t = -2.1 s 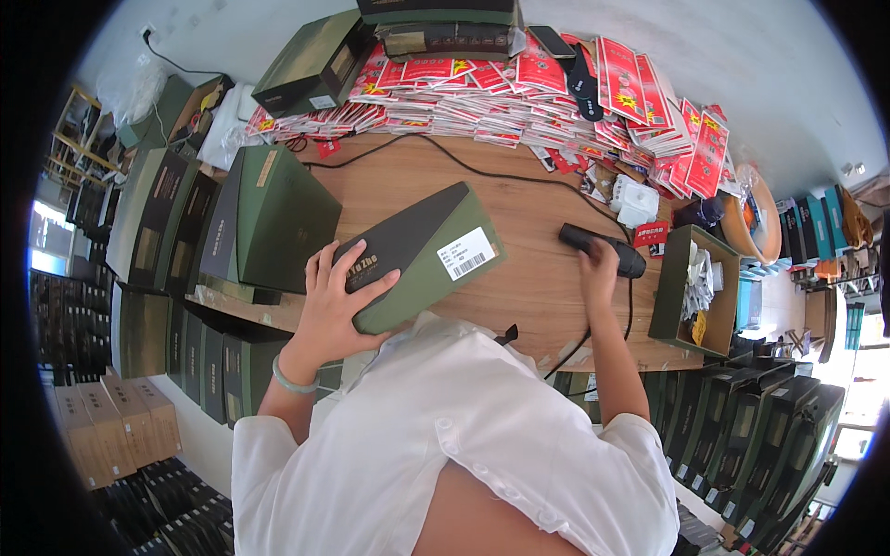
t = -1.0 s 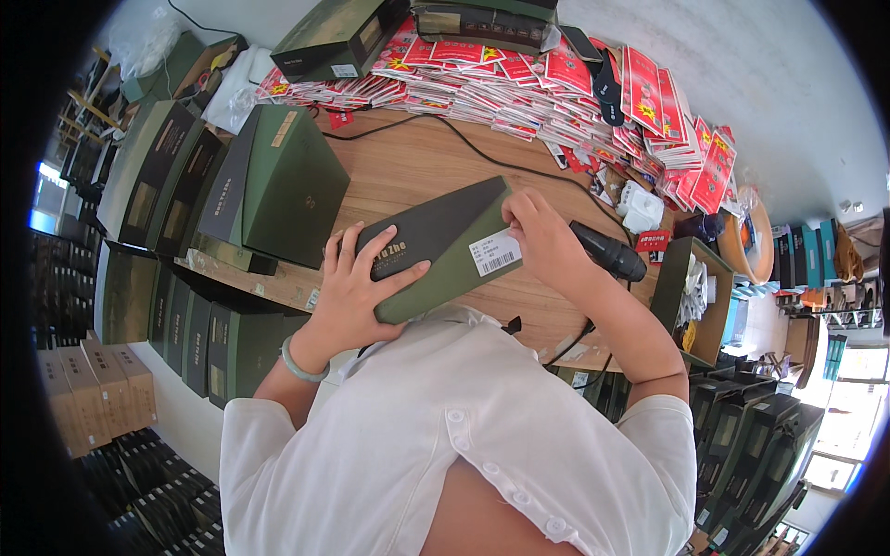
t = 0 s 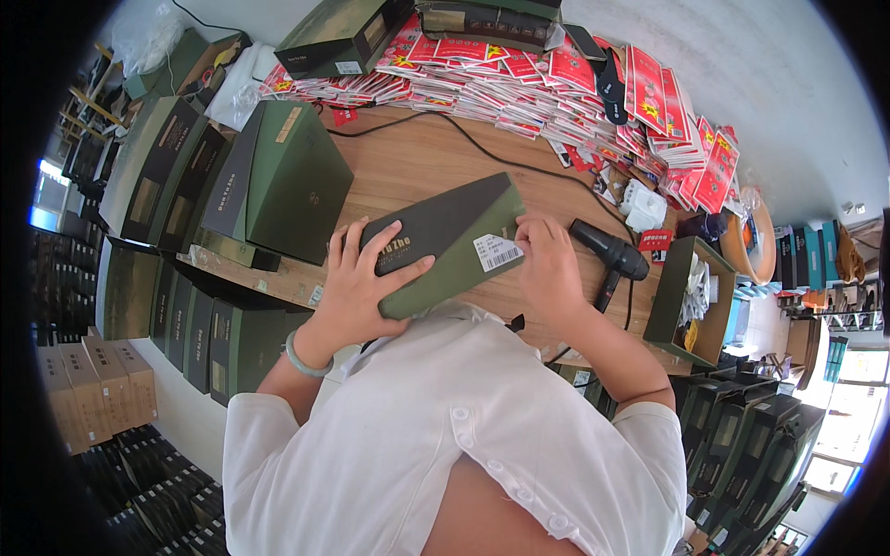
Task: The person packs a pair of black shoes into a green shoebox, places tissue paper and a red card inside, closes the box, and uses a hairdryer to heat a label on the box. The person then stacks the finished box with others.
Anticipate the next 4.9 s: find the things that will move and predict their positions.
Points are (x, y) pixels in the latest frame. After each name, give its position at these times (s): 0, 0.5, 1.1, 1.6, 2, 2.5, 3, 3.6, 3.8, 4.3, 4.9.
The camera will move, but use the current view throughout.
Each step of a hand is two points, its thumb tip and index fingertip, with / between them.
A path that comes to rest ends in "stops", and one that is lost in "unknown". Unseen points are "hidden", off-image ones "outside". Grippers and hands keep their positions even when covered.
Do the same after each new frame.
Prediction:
green and black shoebox: (435, 246) (438, 244) (439, 245) (440, 244) (432, 217) (429, 207) stops
white barcode label: (498, 250) (499, 254) (507, 261) (539, 264) (562, 217) (528, 221) (471, 223) (362, 180) (334, 207) (327, 211) (325, 212)
green and black shoebox: (278, 181) (278, 181) (278, 181) (278, 181) (278, 181) (278, 181) (276, 180) (282, 213) (284, 220) stops
left hand: (399, 311)/(429, 266) (401, 311)/(428, 264) (400, 311)/(427, 264) (397, 310)/(426, 265) (392, 282)/(415, 226) (446, 269)/(445, 241) (293, 189)/(240, 144) (270, 258)/(276, 186) (272, 272)/(280, 203) (296, 274)/(303, 220) (310, 276)/(320, 230)
right hand: (526, 244)/(524, 237) (534, 249)/(530, 243) (545, 254)/(537, 253) (548, 236)/(550, 235) (565, 229)/(572, 215) (530, 239)/(566, 216) (475, 239)/(508, 205) (362, 196)/(386, 160) (344, 215)/(353, 182) (347, 217)/(349, 188) (340, 210)/(341, 188)

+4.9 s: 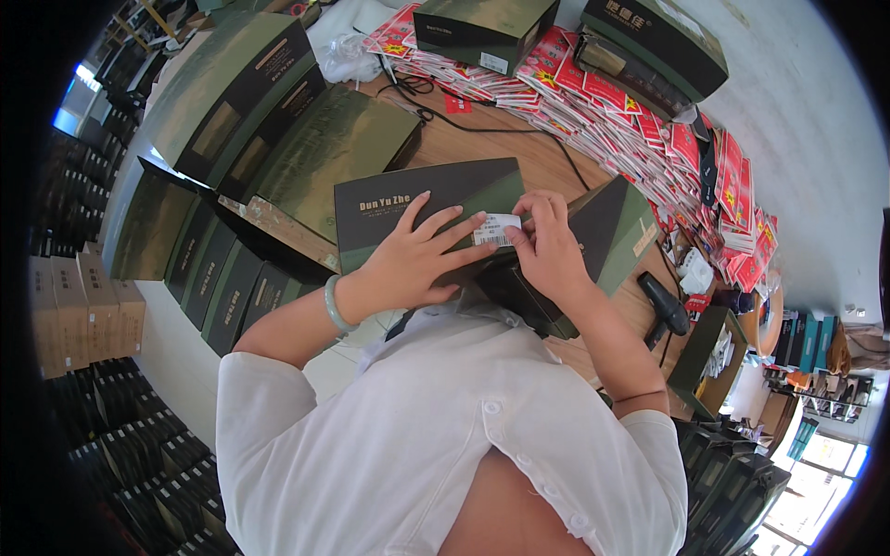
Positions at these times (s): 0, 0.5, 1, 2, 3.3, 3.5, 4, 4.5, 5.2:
white barcode label: (496, 229) (497, 230) (500, 232) (504, 228) (510, 376) (519, 392) (372, 502) (271, 551) outside
green and black shoebox: (430, 218) (426, 214) (430, 215) (424, 214) (445, 336) (446, 375) (349, 469) outside hidden
left hand: (454, 288)/(491, 249) (456, 266)/(476, 244) (450, 264)/(462, 252) (448, 249)/(443, 246) (389, 368)/(411, 358) (420, 407)/(409, 382) (335, 467)/(341, 452) outside (329, 529)/(335, 526)
right hand: (512, 232)/(523, 211) (487, 261)/(519, 195) (482, 271)/(516, 214) (525, 167)/(565, 145) (555, 344)/(521, 331) (549, 368)/(516, 363) (373, 432)/(372, 419) (230, 540)/(240, 529) unknown

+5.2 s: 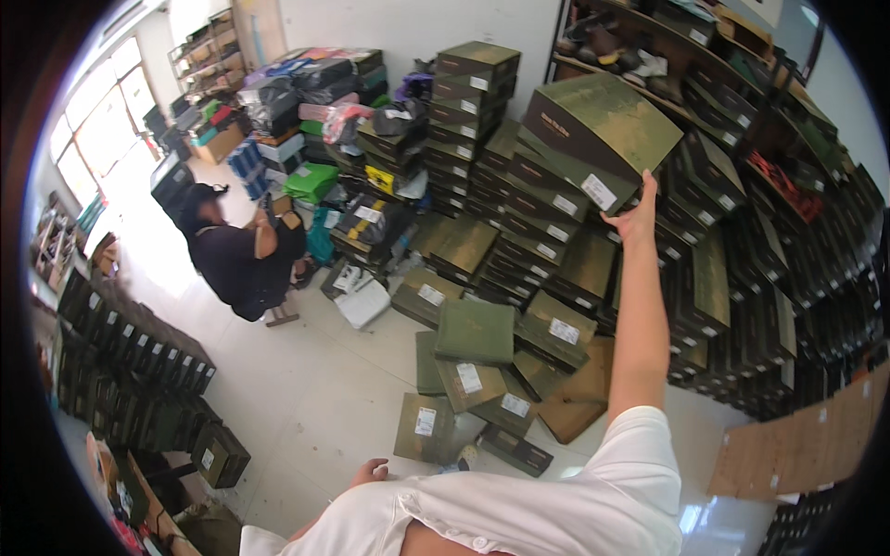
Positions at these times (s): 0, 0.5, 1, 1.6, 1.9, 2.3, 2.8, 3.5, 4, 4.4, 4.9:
green and black shoebox: hidden hidden hidden hidden hidden hidden outside (489, 442) (529, 401) stops
white barcode label: (598, 192) (593, 146) (593, 146) (593, 146) (593, 146) (593, 146) (593, 146) (593, 146) hidden hidden hidden
green and black shoebox: (598, 136) (585, 98) stops
left hand: (386, 470)/(385, 462) (387, 490)/(384, 486) (343, 510)/(331, 505) outside unknown
right hand: (649, 172)/(627, 175) (595, 184)/(602, 189) (388, 431)/(396, 422) (290, 435)/(293, 426) (249, 442)/(253, 442) (202, 477)/(204, 476) (226, 551)/(227, 549) outside outside outside outside

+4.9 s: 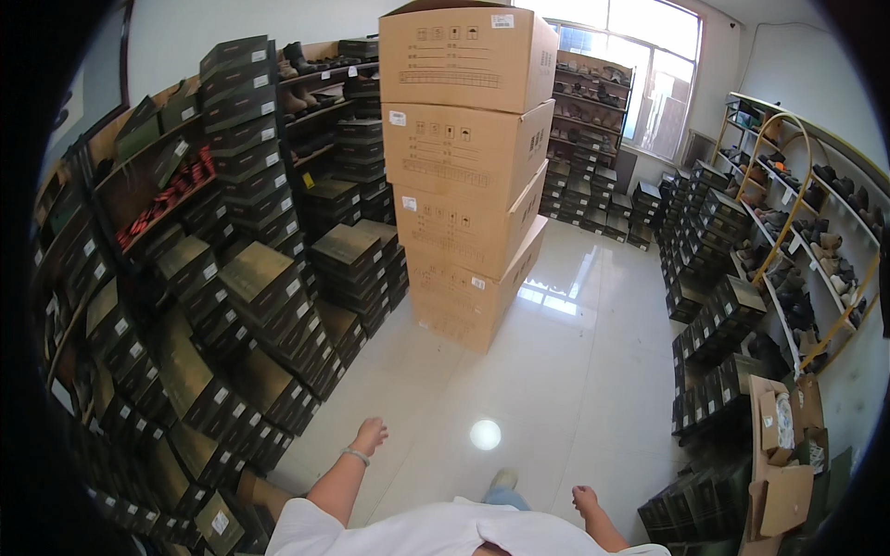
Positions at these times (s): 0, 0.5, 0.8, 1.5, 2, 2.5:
large brown cardboard carton: (467, 60) (467, 60) (467, 60) (470, 85) (479, 83) (495, 88)
left hand: (384, 418)/(383, 418) (467, 228)/(464, 220) (507, 164)/(503, 144) (517, 117)/(483, 114) (475, 113)/(423, 135) (471, 183)/(451, 185)
right hand: (574, 490)/(575, 490) (588, 303)/(591, 303) (574, 183)/(575, 183) (551, 87)/(545, 91) (588, 107)/(576, 108) (620, 105)/(609, 114)

